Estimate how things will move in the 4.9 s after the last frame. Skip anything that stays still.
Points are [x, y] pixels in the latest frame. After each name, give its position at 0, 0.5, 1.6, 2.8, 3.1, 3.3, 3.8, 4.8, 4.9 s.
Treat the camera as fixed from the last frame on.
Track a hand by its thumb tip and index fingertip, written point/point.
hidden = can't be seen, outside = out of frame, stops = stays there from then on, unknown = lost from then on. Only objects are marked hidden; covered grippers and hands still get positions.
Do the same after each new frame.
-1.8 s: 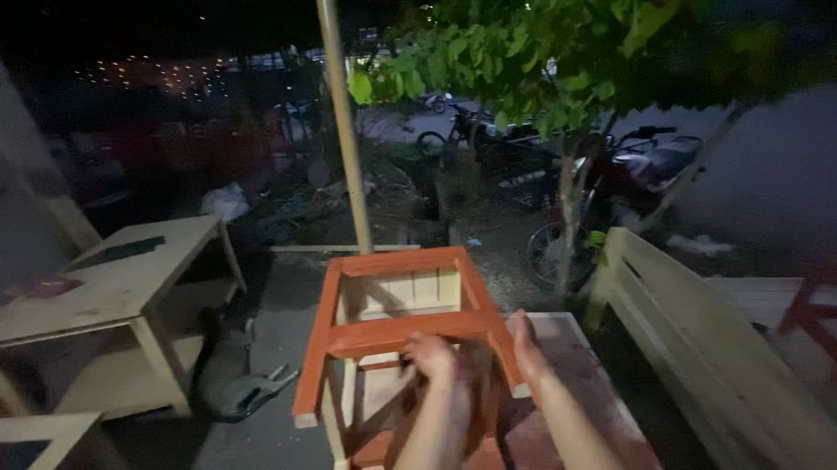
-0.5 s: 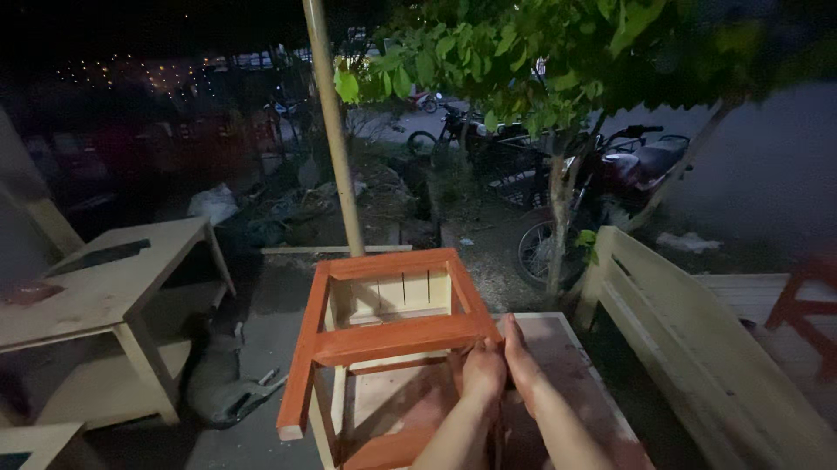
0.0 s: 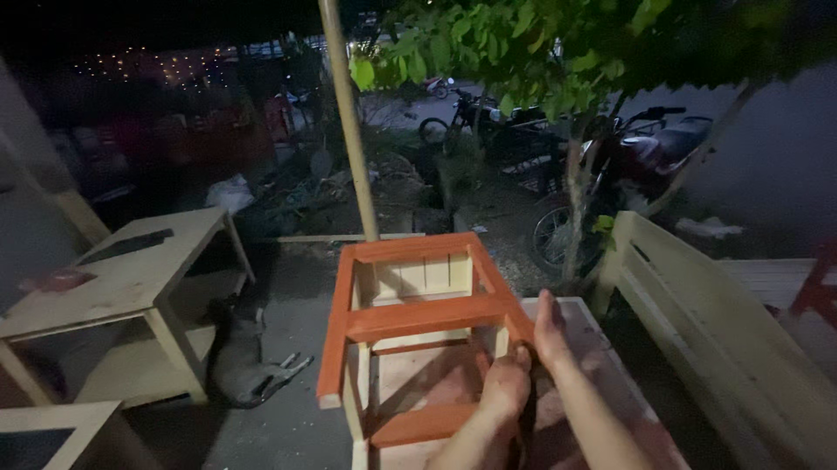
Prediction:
brown cloth rag: [518, 398] [473, 399] [408, 345] [476, 442] [485, 448] [460, 446] [493, 409] [473, 398] [477, 406]
left hand: [525, 345]/[529, 358] [452, 324]/[476, 331] [328, 334]/[369, 340] [464, 396]/[458, 389] [489, 448]/[491, 431] [449, 372]/[464, 381] [494, 343]/[490, 344] [508, 355]/[502, 335] [506, 364]/[496, 343]
right hand: [540, 273]/[542, 274] [490, 365]/[497, 339] [388, 352]/[371, 337] [501, 388]/[479, 392] [496, 392]/[475, 397] [537, 378]/[527, 377] [583, 319]/[586, 309] [565, 322]/[564, 303] [562, 325]/[565, 306]

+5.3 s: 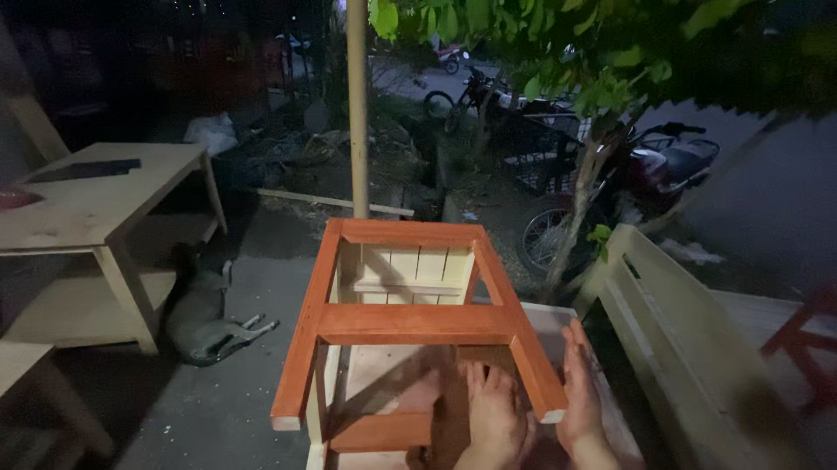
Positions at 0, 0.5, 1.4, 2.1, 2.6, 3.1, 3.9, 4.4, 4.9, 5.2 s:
brown cloth rag: [458, 398] [457, 412] [455, 449] [443, 443] [456, 426] [462, 424] [449, 445] [435, 450] [443, 445] [426, 458]
left hand: [519, 391]/[515, 380] [526, 381]/[518, 346] [498, 385]/[497, 368] [490, 395]/[496, 368] [513, 359]/[519, 335] [555, 383]/[511, 330] [482, 444]/[472, 430] [477, 430]/[462, 380] [461, 416]/[460, 395] [482, 423]/[494, 377]
right hand: [579, 344]/[575, 322] [580, 344]/[577, 321] [578, 347]/[571, 323] [575, 343]/[566, 322] [572, 349]/[564, 326] [576, 345]/[565, 324] [607, 360]/[610, 338] [595, 365]/[593, 338] [575, 359]/[575, 335] [577, 360]/[572, 333]

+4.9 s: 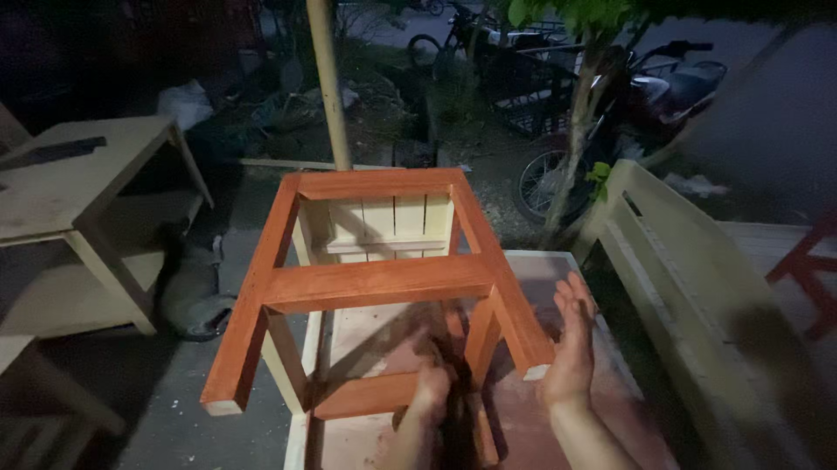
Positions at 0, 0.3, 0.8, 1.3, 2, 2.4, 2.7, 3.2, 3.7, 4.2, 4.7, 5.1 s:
brown cloth rag: [442, 398] [424, 412] [428, 404] [431, 409] [441, 394] [445, 392] [448, 393] [458, 399] [466, 384] [458, 363] stops
left hand: [458, 368]/[457, 348] [480, 374]/[491, 327] [472, 390]/[479, 344] [483, 393]/[477, 346] [487, 373]/[469, 318] [497, 339]/[494, 280] [517, 359]/[489, 298] [476, 316]/[488, 298] [477, 324]/[483, 304] [450, 329]/[462, 315] [466, 319]/[477, 303] [462, 324]/[470, 307]
right hand: [574, 301]/[574, 276] [577, 301]/[571, 273] [570, 295]/[560, 269] [571, 295]/[565, 265] [568, 300]/[559, 269] [562, 299]/[553, 269] [569, 299]/[555, 271] [553, 317]/[547, 281] [548, 323]/[542, 290] [542, 332]/[530, 298] [533, 328]/[526, 294] [534, 332]/[524, 301]

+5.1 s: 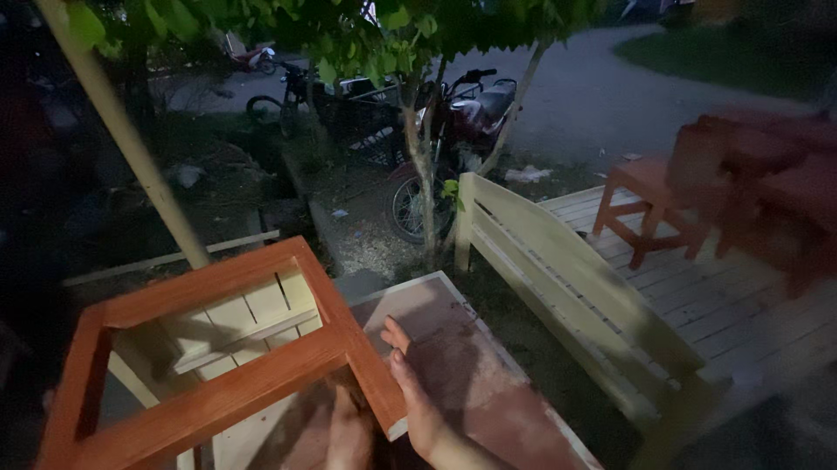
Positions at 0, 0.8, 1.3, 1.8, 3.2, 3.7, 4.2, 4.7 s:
brown cloth rag: [360, 411] [353, 403] [368, 407] [379, 435] [373, 469] outside outside outside
left hand: [350, 371]/[355, 351] [369, 405]/[358, 369] [392, 429]/[374, 381] [392, 408]/[403, 376] [395, 424]/[360, 374] outside/[396, 444] outside/[358, 434] outside
right hand: [402, 354]/[392, 327] [398, 346]/[390, 318] [405, 343]/[389, 319] [411, 330]/[401, 305] [433, 313]/[419, 289] [436, 314]/[428, 290] outside/[371, 419] [390, 413]/[389, 413]

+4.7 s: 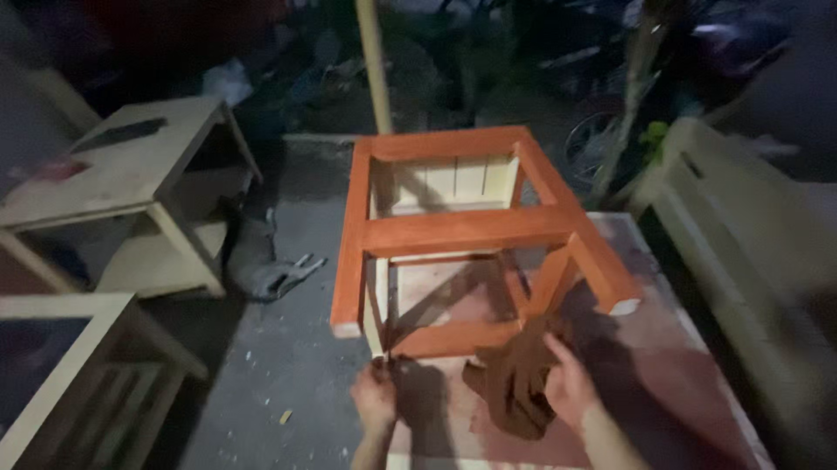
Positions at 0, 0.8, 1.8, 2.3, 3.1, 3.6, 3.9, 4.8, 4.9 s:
brown cloth rag: [517, 379] [459, 364] [404, 347] [382, 368] [379, 341] [384, 349] [385, 334] [384, 355] [384, 355]
left hand: [387, 366]/[386, 350] [389, 368]/[388, 349] [340, 315]/[346, 303] [355, 322]/[377, 318] [342, 338]/[352, 334] [348, 346]/[355, 352] [355, 330]/[371, 329] [354, 349]/[359, 353] [351, 351]/[355, 354]
right hand: [539, 333]/[532, 333] [403, 379]/[415, 342] [438, 252]/[395, 251] [357, 309]/[357, 318] [340, 290]/[334, 274] [350, 316]/[343, 301] [333, 322]/[342, 281] [344, 337]/[350, 307] [344, 358]/[345, 327]

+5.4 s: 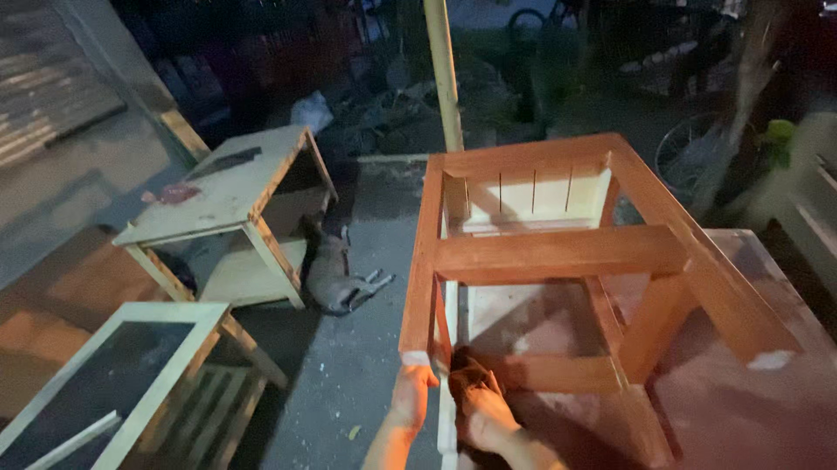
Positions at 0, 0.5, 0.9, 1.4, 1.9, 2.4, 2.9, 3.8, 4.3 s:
brown cloth rag: [471, 389] [474, 349] [498, 337] [580, 338] [464, 343] [470, 343] [466, 347] [593, 336] [602, 370]
orange-stained wooden stool: [549, 272] [549, 272] [549, 272] [549, 272] [549, 272] [549, 272] [549, 272] [543, 272] [559, 293]
left hand: [433, 363]/[435, 369] [376, 300]/[375, 282] [438, 280]/[405, 251] [443, 290]/[414, 259] [446, 289]/[421, 259] [449, 290]/[420, 261] [443, 289]/[406, 264] [430, 296]/[396, 272] [419, 295]/[392, 274]
right hand: [440, 394]/[435, 373] [487, 305]/[476, 290] [563, 277]/[542, 257] [610, 272]/[604, 241] [492, 281]/[475, 255] [491, 285]/[468, 264] [504, 282]/[486, 253] [646, 269]/[650, 243] [650, 298]/[662, 271]

